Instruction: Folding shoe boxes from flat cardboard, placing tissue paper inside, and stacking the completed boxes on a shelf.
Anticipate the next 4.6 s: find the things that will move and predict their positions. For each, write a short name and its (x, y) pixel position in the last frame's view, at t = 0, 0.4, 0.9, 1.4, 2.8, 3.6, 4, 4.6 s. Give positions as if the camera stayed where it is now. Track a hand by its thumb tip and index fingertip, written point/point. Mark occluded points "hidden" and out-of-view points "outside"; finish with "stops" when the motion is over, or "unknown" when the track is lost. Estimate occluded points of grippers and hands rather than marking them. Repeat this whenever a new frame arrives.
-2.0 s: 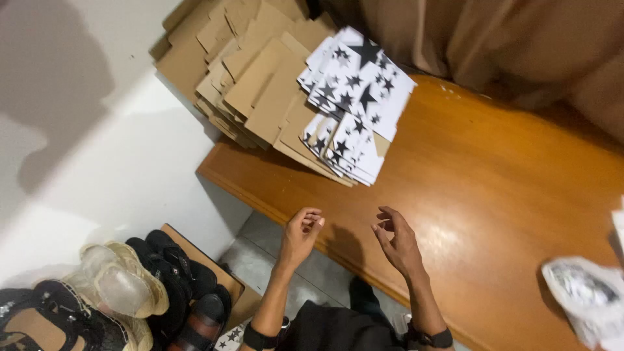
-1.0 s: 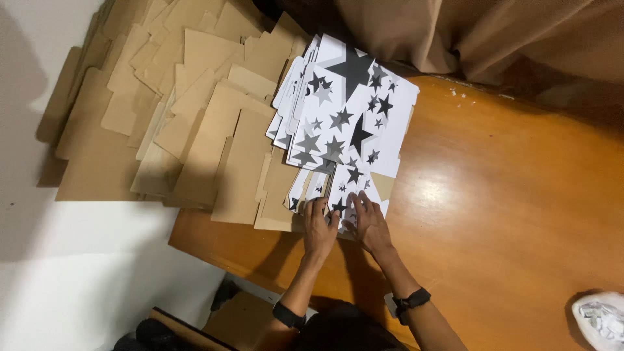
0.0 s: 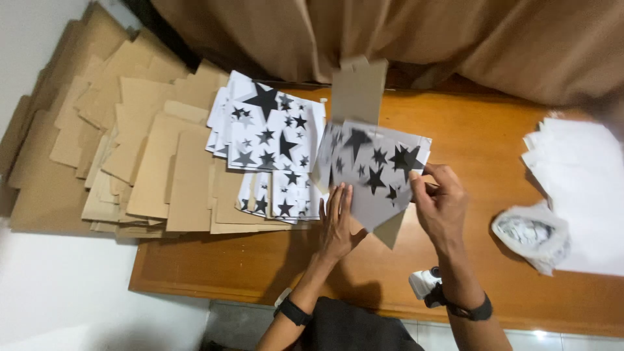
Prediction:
white shoe box with black stars: (372, 168) (420, 214) (507, 294) (575, 325) (480, 254) (497, 259) (489, 256) (485, 255)
left hand: (371, 229)/(347, 187) (394, 253)/(379, 264) (504, 327)/(458, 280) (488, 337)/(474, 329) (439, 302)/(426, 258) (480, 347)/(463, 326) (461, 289)/(457, 284) (442, 281)/(446, 274)
right hand: (414, 174)/(416, 163) (466, 256)/(460, 225) (474, 342)/(464, 305) (572, 291)/(553, 270) (453, 280)/(463, 241) (456, 268)/(457, 239) (453, 269)/(454, 241) (451, 265)/(461, 245)

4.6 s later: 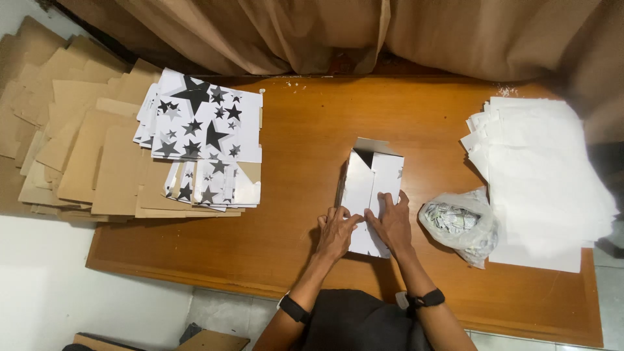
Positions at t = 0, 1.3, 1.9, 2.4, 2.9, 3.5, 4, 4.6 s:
white shoe box with black stars: (372, 197) (369, 195) (358, 214) (362, 225) (363, 229) (364, 230) (365, 228) (363, 223)
left hand: (356, 226)/(362, 220) (353, 225)/(360, 222) (356, 233)/(350, 225) (319, 208)/(309, 192) (330, 229)/(337, 210) (335, 230)/(339, 215) (343, 226)/(340, 211) (337, 212)/(324, 193)
right hand: (366, 212)/(382, 195) (364, 212)/(380, 193) (362, 221)/(370, 197) (368, 230)/(363, 208) (355, 224)/(359, 205) (358, 220)/(360, 204) (358, 222)/(356, 206) (380, 212)/(391, 189)

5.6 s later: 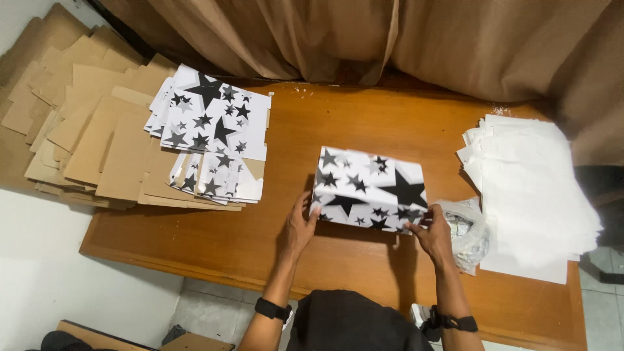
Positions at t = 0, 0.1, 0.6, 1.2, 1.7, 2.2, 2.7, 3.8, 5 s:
white shoe box with black stars: (371, 191) (369, 195) (360, 211) (354, 209) (362, 213) (357, 221) (357, 223) (358, 215) (364, 210)
left hand: (320, 208)/(306, 190) (319, 217)/(309, 203) (301, 196)/(300, 192) (321, 240)/(329, 245) (305, 189)/(303, 185) (315, 229)/(303, 217) (298, 214)/(304, 217) (320, 219)/(307, 200) (320, 236)/(314, 222)
right hand: (406, 223)/(424, 215) (406, 231)/(420, 222) (389, 263)/(387, 253) (377, 217)/(400, 194) (397, 218)/(425, 207) (393, 229)/(418, 209) (417, 219)/(414, 229) (390, 230)/(415, 205) (396, 249)/(413, 224)

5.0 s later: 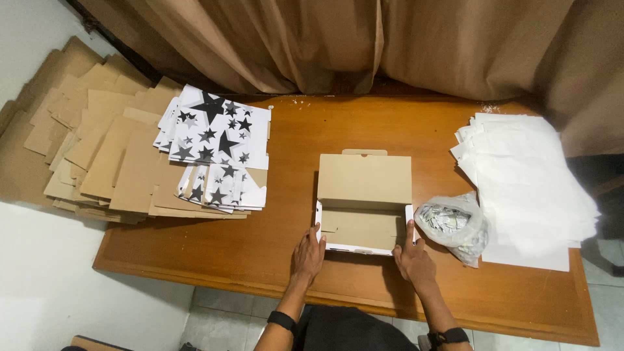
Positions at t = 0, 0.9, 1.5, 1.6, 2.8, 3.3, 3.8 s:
white shoe box with black stars: (365, 210) (361, 196) stops
white tissue paper sheet: (522, 203) (522, 203) (522, 203) (522, 203) (526, 163) (540, 229) (399, 279)
left hand: (322, 236)/(317, 224) (351, 244)/(353, 232) (396, 243)/(395, 229) (405, 244)/(403, 230) (518, 231)/(507, 201) (450, 261)/(475, 255) (341, 287)/(347, 279)
right hand: (397, 246)/(413, 221) (398, 264)/(424, 246) (431, 264)/(452, 248) (439, 261)/(459, 246) (507, 209)/(502, 204) (505, 266)/(501, 252) (487, 296)/(481, 284)

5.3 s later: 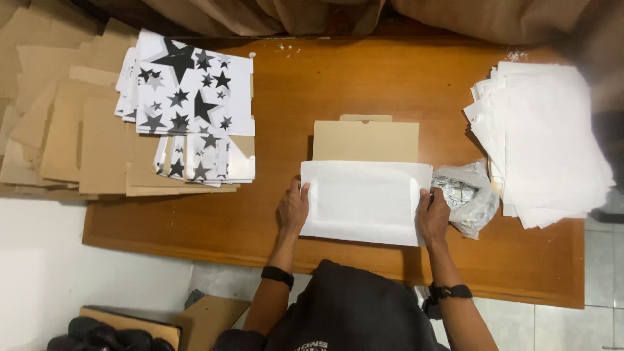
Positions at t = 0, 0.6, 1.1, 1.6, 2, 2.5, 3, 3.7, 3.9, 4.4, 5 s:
white tissue paper sheet: (364, 202) (366, 217) (368, 219) (362, 214) (363, 212) (366, 211) (356, 202) stops
small silica gel packet: hidden hidden hidden hidden hidden hidden hidden hidden hidden (435, 204) (373, 212)
left hand: (307, 184)/(300, 185) (338, 213)/(334, 202) (354, 234)/(349, 204) (349, 234)/(345, 192) (346, 232)/(347, 191) (351, 207)/(355, 199) (399, 215)/(398, 204) (440, 182)/(440, 176) (437, 184)/(439, 177) (445, 201)/(443, 196) (371, 222)/(368, 220)
right hand: (424, 190)/(426, 192) (404, 226)/(409, 206) (380, 232)/(383, 203) (376, 228)/(377, 193) (376, 228)/(379, 189) (378, 217)/(378, 201) (422, 227)/(423, 215) (450, 190)/(461, 177) (450, 182)/(458, 178) (457, 202)/(455, 198) (385, 229)/(381, 226)

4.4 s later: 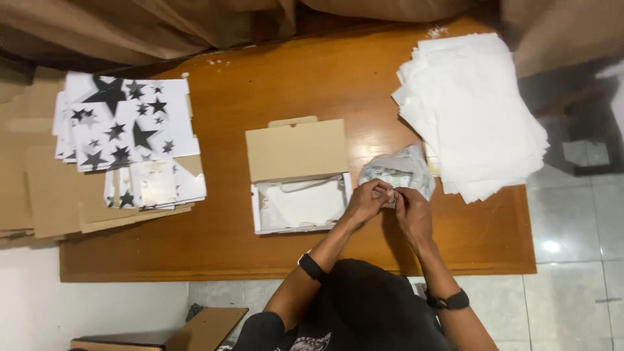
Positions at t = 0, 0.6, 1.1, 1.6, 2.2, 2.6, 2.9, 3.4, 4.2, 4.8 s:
white shoe box with black stars: (298, 178) (298, 178) (298, 178) (301, 171) (294, 214) (296, 226) (297, 231) (301, 225) (303, 225) (306, 224)
small silica gel packet: (392, 195) (332, 211) (326, 201) (326, 201) (326, 201) hidden hidden hidden hidden hidden
left hand: (389, 193)/(389, 188) (319, 222)/(317, 220) (261, 171)/(261, 171) (264, 158)/(262, 155) (231, 197)/(254, 187) (265, 232)/(255, 212) (287, 253)/(278, 229) (299, 251)/(297, 231) stops
right hand: (397, 194)/(396, 190) (330, 228)/(328, 226) (345, 183)/(345, 179) (346, 154)/(371, 142) (388, 187)/(370, 185) (362, 223)/(365, 209) (327, 253)/(351, 218) (323, 255)/(347, 218) (326, 252)/(348, 221) (327, 253)/(353, 216)

